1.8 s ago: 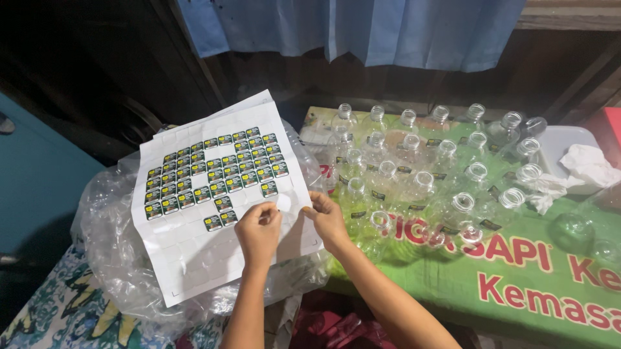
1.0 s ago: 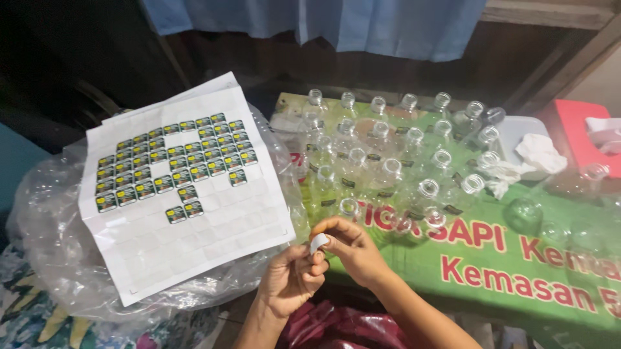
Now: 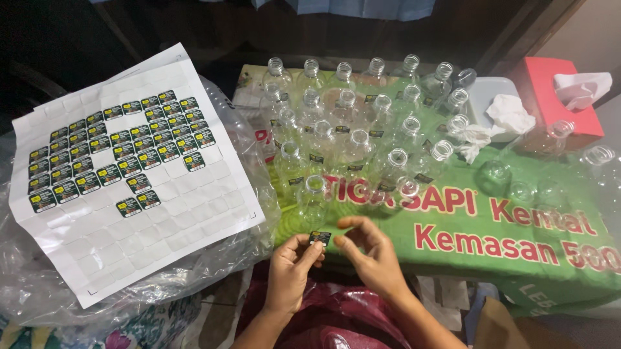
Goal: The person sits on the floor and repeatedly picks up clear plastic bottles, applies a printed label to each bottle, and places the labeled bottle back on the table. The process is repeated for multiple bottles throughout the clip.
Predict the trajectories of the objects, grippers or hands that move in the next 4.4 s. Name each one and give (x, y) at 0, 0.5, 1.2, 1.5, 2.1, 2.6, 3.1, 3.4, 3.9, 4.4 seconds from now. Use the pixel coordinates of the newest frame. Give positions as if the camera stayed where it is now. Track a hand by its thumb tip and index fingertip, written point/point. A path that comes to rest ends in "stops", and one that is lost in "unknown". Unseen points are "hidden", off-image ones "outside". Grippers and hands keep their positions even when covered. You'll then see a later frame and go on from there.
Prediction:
small black and yellow label: (319, 238) (342, 224) (373, 216) (376, 215) (361, 220) (342, 247) stops
clear plastic bottle: (312, 206) (312, 206) (323, 234) (333, 246) (334, 258) stops
left hand: (320, 244)/(322, 243) (329, 241)/(315, 219) (324, 218)/(305, 193) (315, 223)/(317, 204) (335, 237)/(328, 207) (326, 232)/(323, 205) (326, 231)/(326, 204) (326, 231)/(325, 204) (326, 233)/(323, 204) (330, 237)/(323, 204)
right hand: (339, 238)/(339, 225) (351, 230)/(350, 230) (382, 225)/(378, 225) (377, 233)/(381, 223) (349, 252)/(366, 228) (356, 248)/(354, 253) (353, 245)/(351, 251) stops

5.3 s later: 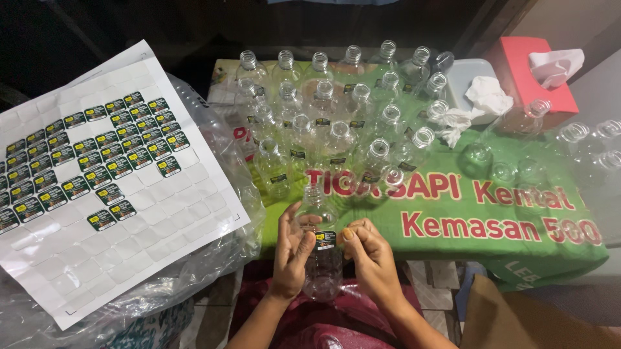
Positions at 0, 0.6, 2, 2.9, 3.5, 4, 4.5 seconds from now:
small black and yellow label: (325, 239) (324, 239) (393, 216) (447, 175) (444, 171) stops
clear plastic bottle: (321, 252) (323, 254) (398, 210) (454, 171) (443, 171) stops
left hand: (311, 234)/(302, 202) (308, 233)/(306, 203) (358, 246)/(356, 210) (376, 242)/(375, 209) (376, 247)/(379, 214) (403, 275)/(399, 266) (251, 225)/(248, 218)
right hand: (347, 234)/(339, 244) (343, 234)/(343, 219) (371, 232)/(401, 192) (427, 181)/(463, 168) (435, 210)/(474, 191) (405, 239)/(407, 230) (280, 234)/(279, 226)

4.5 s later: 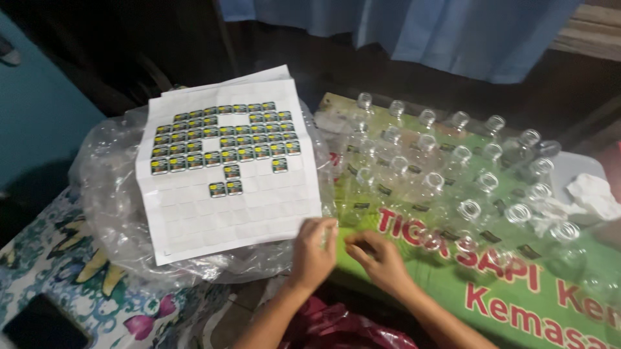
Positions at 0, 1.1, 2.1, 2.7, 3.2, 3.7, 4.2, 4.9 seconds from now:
left hand: (334, 230)/(334, 224) (279, 180)/(275, 159) (286, 172)/(282, 167) (285, 168)/(281, 169) (276, 171)/(285, 153) (278, 166)/(282, 157) (272, 175)/(269, 159) (292, 244)/(296, 229)
right hand: (350, 250)/(350, 243) (289, 172)/(294, 156) (298, 177)/(292, 162) (297, 178)/(293, 162) (297, 168)/(291, 165) (295, 169)/(290, 167) (293, 173)/(289, 168) (299, 170)/(294, 162)

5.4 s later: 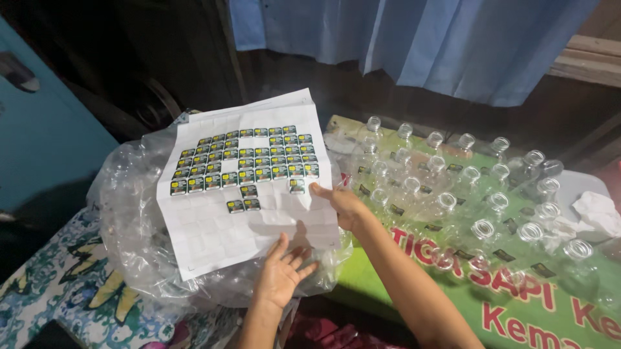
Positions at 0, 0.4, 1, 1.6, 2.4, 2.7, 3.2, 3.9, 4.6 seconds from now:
white sheet of printed labels: (247, 186) (255, 178) (231, 180) (234, 174) (233, 198) (237, 200) stops
small black and yellow label: (251, 205) (251, 205) (251, 205) (251, 205) (251, 205) (251, 205) (251, 205) (256, 217) (266, 222)
left hand: (283, 237)/(292, 237) (211, 252)/(217, 238) (187, 241)/(169, 216) (155, 243)/(164, 219) (255, 238)/(258, 226) (260, 243)/(261, 230) (269, 252)/(265, 239) (254, 251)/(261, 239) (263, 251)/(266, 239)
right hand: (312, 184)/(307, 189) (321, 170)/(312, 175) (320, 195)/(321, 199) (326, 193)/(317, 192) (312, 224)/(323, 208) (320, 219)/(334, 199) (275, 231)/(272, 217) (273, 241)/(271, 225) (271, 242)/(269, 231)

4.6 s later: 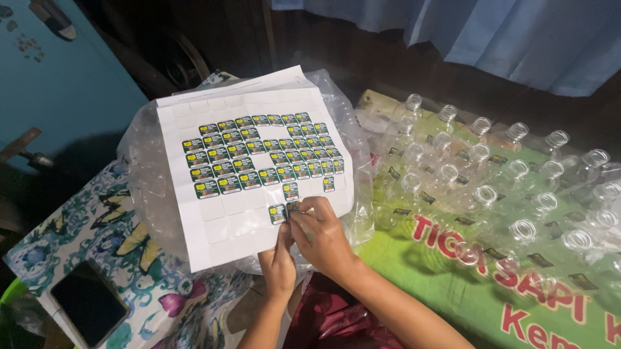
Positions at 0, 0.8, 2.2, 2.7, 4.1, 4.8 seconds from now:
white sheet of printed labels: (258, 177) (259, 174) (292, 165) (303, 160) (278, 166) (503, 227)
small black and yellow label: (293, 208) (289, 208) (289, 208) (283, 210) (299, 221) (422, 289)
left hand: (283, 229)/(287, 216) (276, 227)/(278, 214) (292, 228)/(289, 223) (291, 224)/(285, 216) (289, 228)/(291, 227) (405, 279)/(416, 291)
right hand: (293, 224)/(293, 213) (306, 216)/(304, 205) (303, 226)/(298, 223) (296, 230)/(287, 225) (301, 226)/(292, 225) (425, 282)/(416, 268)

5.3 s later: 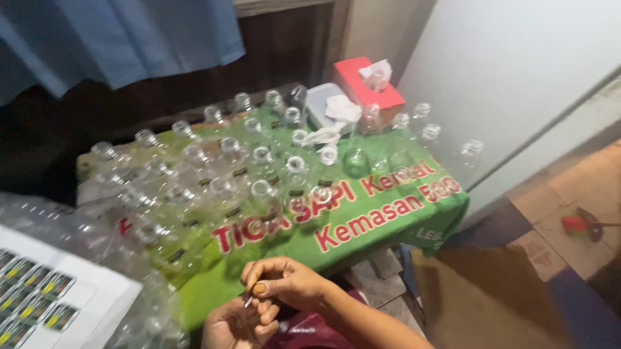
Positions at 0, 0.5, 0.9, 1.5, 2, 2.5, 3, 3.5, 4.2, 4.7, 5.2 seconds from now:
small black and yellow label: (325, 183) (325, 183) (325, 183) (325, 183) (324, 181) (321, 173) (318, 162) (314, 157) (311, 147) stops
clear plastic bottle: (325, 180) (325, 180) (325, 180) (325, 180) (324, 178) (322, 170) (319, 159) (316, 154) (313, 144) stops
small black and yellow label: (249, 300) (311, 227) (326, 223) (346, 185) hidden hidden hidden hidden hidden hidden (292, 219)
clear plastic bottle: (297, 188) (297, 188) (297, 188) (297, 188) (297, 186) (296, 175) (296, 163) (292, 154) (289, 145) (284, 144) (284, 144)
clear plastic bottle: (299, 155) (299, 155) (299, 155) (299, 155) (299, 155) (299, 155) (300, 136) (298, 128) (297, 119) (292, 119) (292, 119)
left hand: (241, 297)/(254, 302) (308, 243)/(304, 231) (320, 227)/(318, 227) (322, 238)/(296, 206) (325, 234)/(307, 203) (324, 227)/(307, 194) (321, 216)/(304, 181) (317, 205)/(297, 171) (314, 195)/(292, 162) (316, 222)/(298, 184) (276, 279)/(249, 252)
right hand: (259, 288)/(253, 286) (318, 230)/(316, 230) (333, 229)/(331, 228) (318, 209)/(350, 180) (320, 201)/(342, 178) (318, 191)/(338, 174) (316, 185)/(334, 168) (316, 180)/(332, 162) (316, 173)/(330, 156) (322, 176)/(330, 160) (271, 245)/(290, 210)

